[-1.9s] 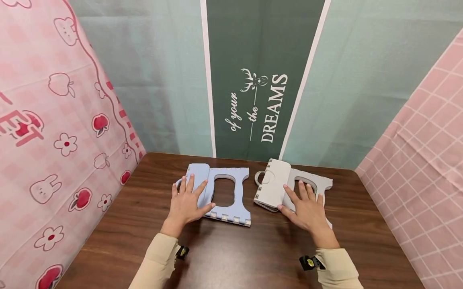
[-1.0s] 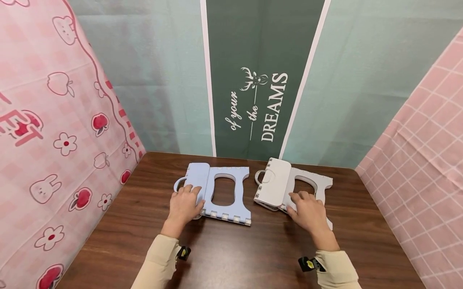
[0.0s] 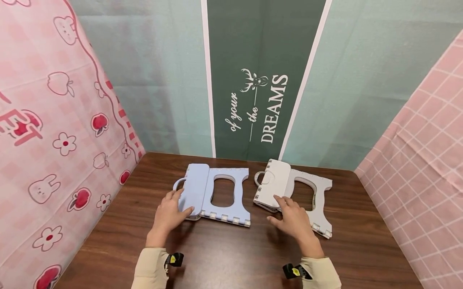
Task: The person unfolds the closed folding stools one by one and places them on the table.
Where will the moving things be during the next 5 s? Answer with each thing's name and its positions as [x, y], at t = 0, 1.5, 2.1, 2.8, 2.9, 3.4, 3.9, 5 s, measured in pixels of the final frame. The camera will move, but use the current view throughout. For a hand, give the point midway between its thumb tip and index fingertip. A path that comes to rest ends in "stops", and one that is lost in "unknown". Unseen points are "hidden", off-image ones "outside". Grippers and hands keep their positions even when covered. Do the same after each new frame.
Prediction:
blue and white folding stool: [213, 193] [213, 193] [212, 192] [211, 191] [211, 190] [208, 189] [204, 186] [201, 179]
left hand: [191, 200] [182, 210] [183, 213] [182, 209] [182, 208] [178, 205] [174, 200] [176, 188]
right hand: [277, 208] [252, 214] [247, 219] [247, 221] [247, 221] [245, 221] [239, 225] [228, 226]

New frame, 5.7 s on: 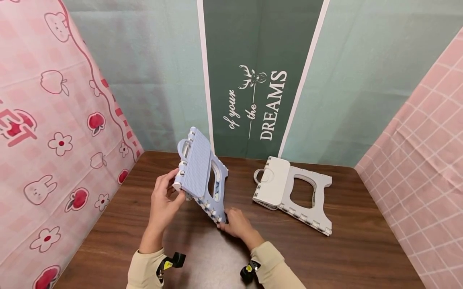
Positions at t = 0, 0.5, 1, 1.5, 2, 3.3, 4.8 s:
blue and white folding stool: [201, 174] [202, 173] [203, 171] [205, 170] [207, 169] stops
left hand: [182, 183] [187, 180] [188, 179] [194, 175] [199, 173] [201, 173] [205, 174]
right hand: [225, 225] [222, 223] [220, 223] [217, 222] [215, 221] [215, 214] [215, 202]

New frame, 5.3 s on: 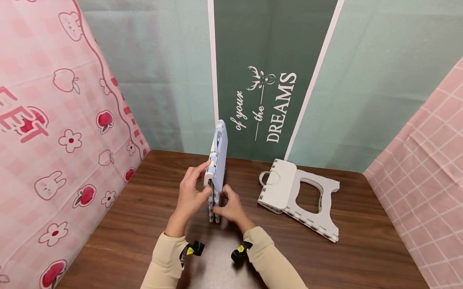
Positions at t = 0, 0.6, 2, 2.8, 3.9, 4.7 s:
left hand: [211, 176] [211, 176] [211, 202] [215, 207] [204, 203] [200, 204]

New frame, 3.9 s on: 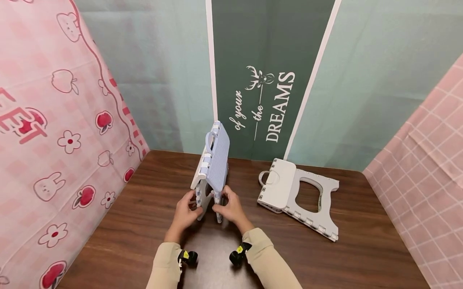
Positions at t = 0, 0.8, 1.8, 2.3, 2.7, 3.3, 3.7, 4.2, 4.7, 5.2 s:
blue and white folding stool: [212, 170] [209, 170] [205, 172] [204, 171] [203, 171] stops
left hand: [204, 203] [200, 204] [195, 204] [192, 203] [191, 202] [188, 201] [186, 202] [184, 200] stops

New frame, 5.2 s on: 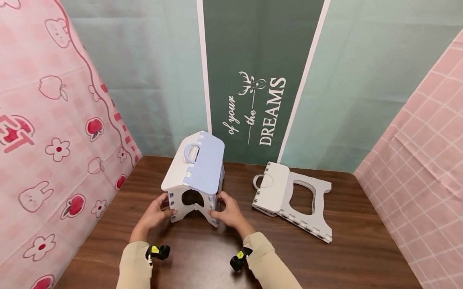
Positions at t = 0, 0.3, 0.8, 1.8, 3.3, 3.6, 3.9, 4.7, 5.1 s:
left hand: [177, 205] [176, 202] [169, 193] [174, 181] [189, 177] [189, 178] [190, 179] [189, 182] [189, 183]
right hand: [215, 209] [219, 204] [223, 204] [221, 187] [203, 181] stops

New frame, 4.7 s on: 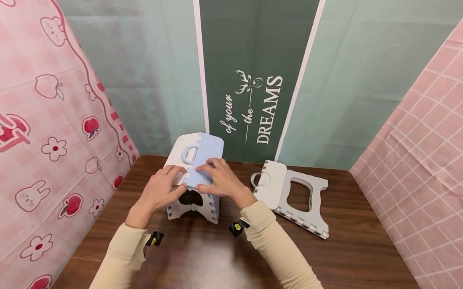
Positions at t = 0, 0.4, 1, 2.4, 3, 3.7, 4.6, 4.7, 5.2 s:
left hand: [187, 180] [187, 181] [187, 183] [221, 189] [240, 191] [254, 197] [259, 202] stops
right hand: [201, 180] [201, 180] [200, 180] [232, 188] [251, 190] [266, 196] [281, 204] [282, 205] [289, 209]

